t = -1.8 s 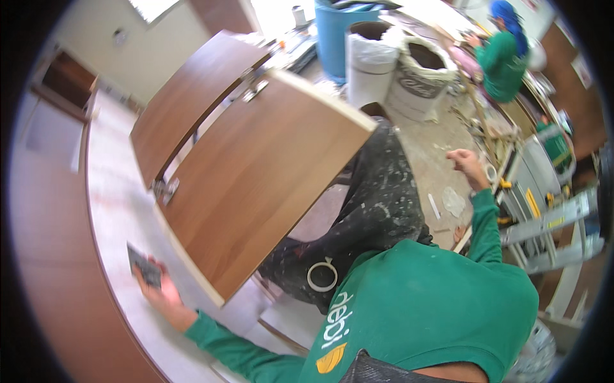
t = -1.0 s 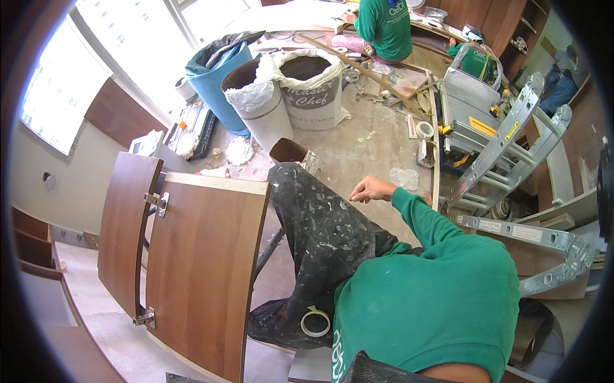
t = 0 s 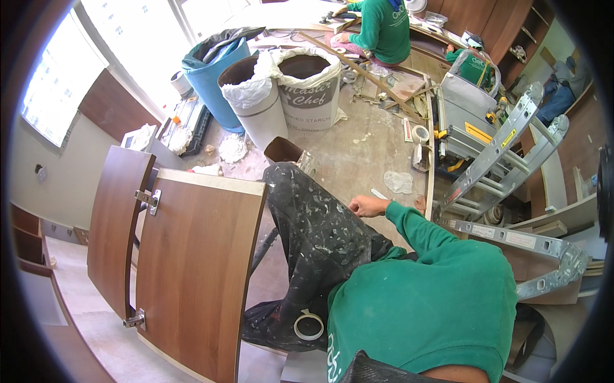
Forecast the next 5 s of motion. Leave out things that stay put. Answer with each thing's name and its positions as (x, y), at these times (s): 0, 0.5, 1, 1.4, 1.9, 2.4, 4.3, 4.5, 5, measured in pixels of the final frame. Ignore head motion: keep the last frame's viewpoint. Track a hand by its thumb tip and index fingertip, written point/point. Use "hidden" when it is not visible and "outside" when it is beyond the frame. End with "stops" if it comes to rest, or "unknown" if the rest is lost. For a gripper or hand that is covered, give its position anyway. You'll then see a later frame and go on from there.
dark metal scraper blade: (183, 382) (185, 382) (173, 368) (152, 355) (174, 382) (281, 379) (303, 326) (286, 371) (318, 316)
brown cabinet door with taped edges: (195, 271) (195, 271) (195, 271) (191, 276) (205, 284) (226, 251) (178, 265) (193, 264) (193, 264)
left hand: outside outside (157, 369)/(159, 358) (144, 355)/(148, 344) outside/(161, 367) outside/(249, 368) (292, 331)/(277, 311) (292, 370)/(272, 359) (311, 332)/(274, 325)
right hand: (350, 218)/(346, 218) (355, 205)/(355, 205) (286, 222)/(277, 225) (247, 225)/(238, 221) (250, 208)/(240, 193) (218, 102)/(208, 115) (113, 191)/(117, 167) (273, 264)/(280, 271) (311, 305)/(286, 313)

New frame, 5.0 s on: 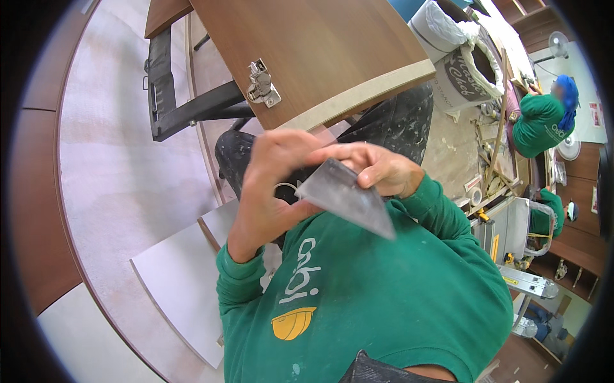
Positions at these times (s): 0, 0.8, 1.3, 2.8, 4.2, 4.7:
dark metal scraper blade: (345, 196) (380, 120) (405, 104) (327, 198) (413, 116) (352, 105)
left hand: (331, 201)/(318, 157) (266, 132)/(282, 134) (279, 121)/(301, 130) (300, 223)/(303, 172) (320, 166)/(341, 163) (281, 119)/(297, 127)
right hand: (364, 180)/(315, 163) (400, 107)/(381, 101) (416, 100)/(408, 91) (356, 213)/(318, 155) (362, 145)/(351, 126) (324, 138)/(320, 127)

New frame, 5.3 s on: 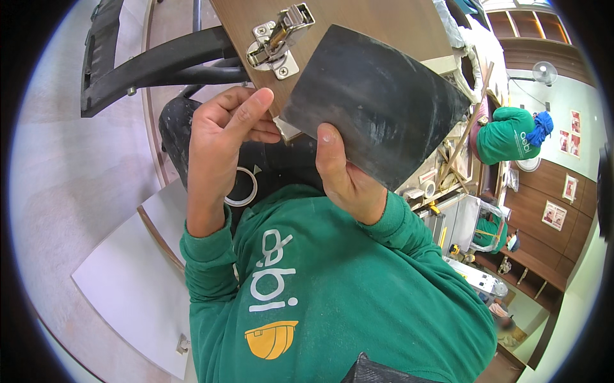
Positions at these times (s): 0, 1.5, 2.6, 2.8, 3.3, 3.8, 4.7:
dark metal scraper blade: (376, 103) (374, 105) (375, 114) (377, 116) (380, 120) (379, 130) (377, 108)
right hand: (311, 139)/(305, 114) (300, 137)/(306, 118) (304, 138)/(304, 119) (304, 139)/(306, 121) (307, 147)/(310, 125) (311, 152)/(311, 130) (299, 134)/(305, 116)

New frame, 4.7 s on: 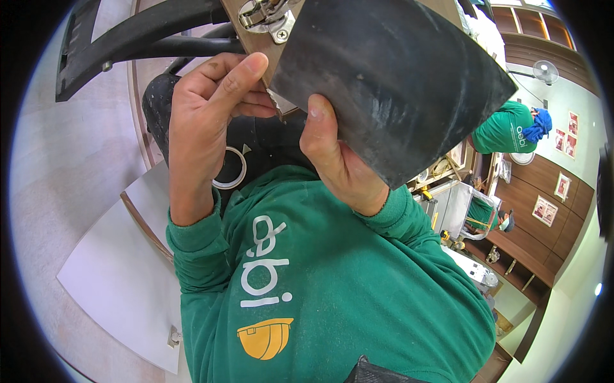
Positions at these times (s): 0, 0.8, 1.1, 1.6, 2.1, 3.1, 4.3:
dark metal scraper blade: (390, 84) (394, 86) (396, 91) (396, 99) (403, 90) (399, 95) (401, 96)
right hand: (298, 109)/(306, 88) (300, 108)/(312, 88) (302, 114)/(309, 95) (304, 122)/(311, 100) (314, 121)/(315, 94) (303, 118)/(318, 96) (307, 117)/(320, 97)

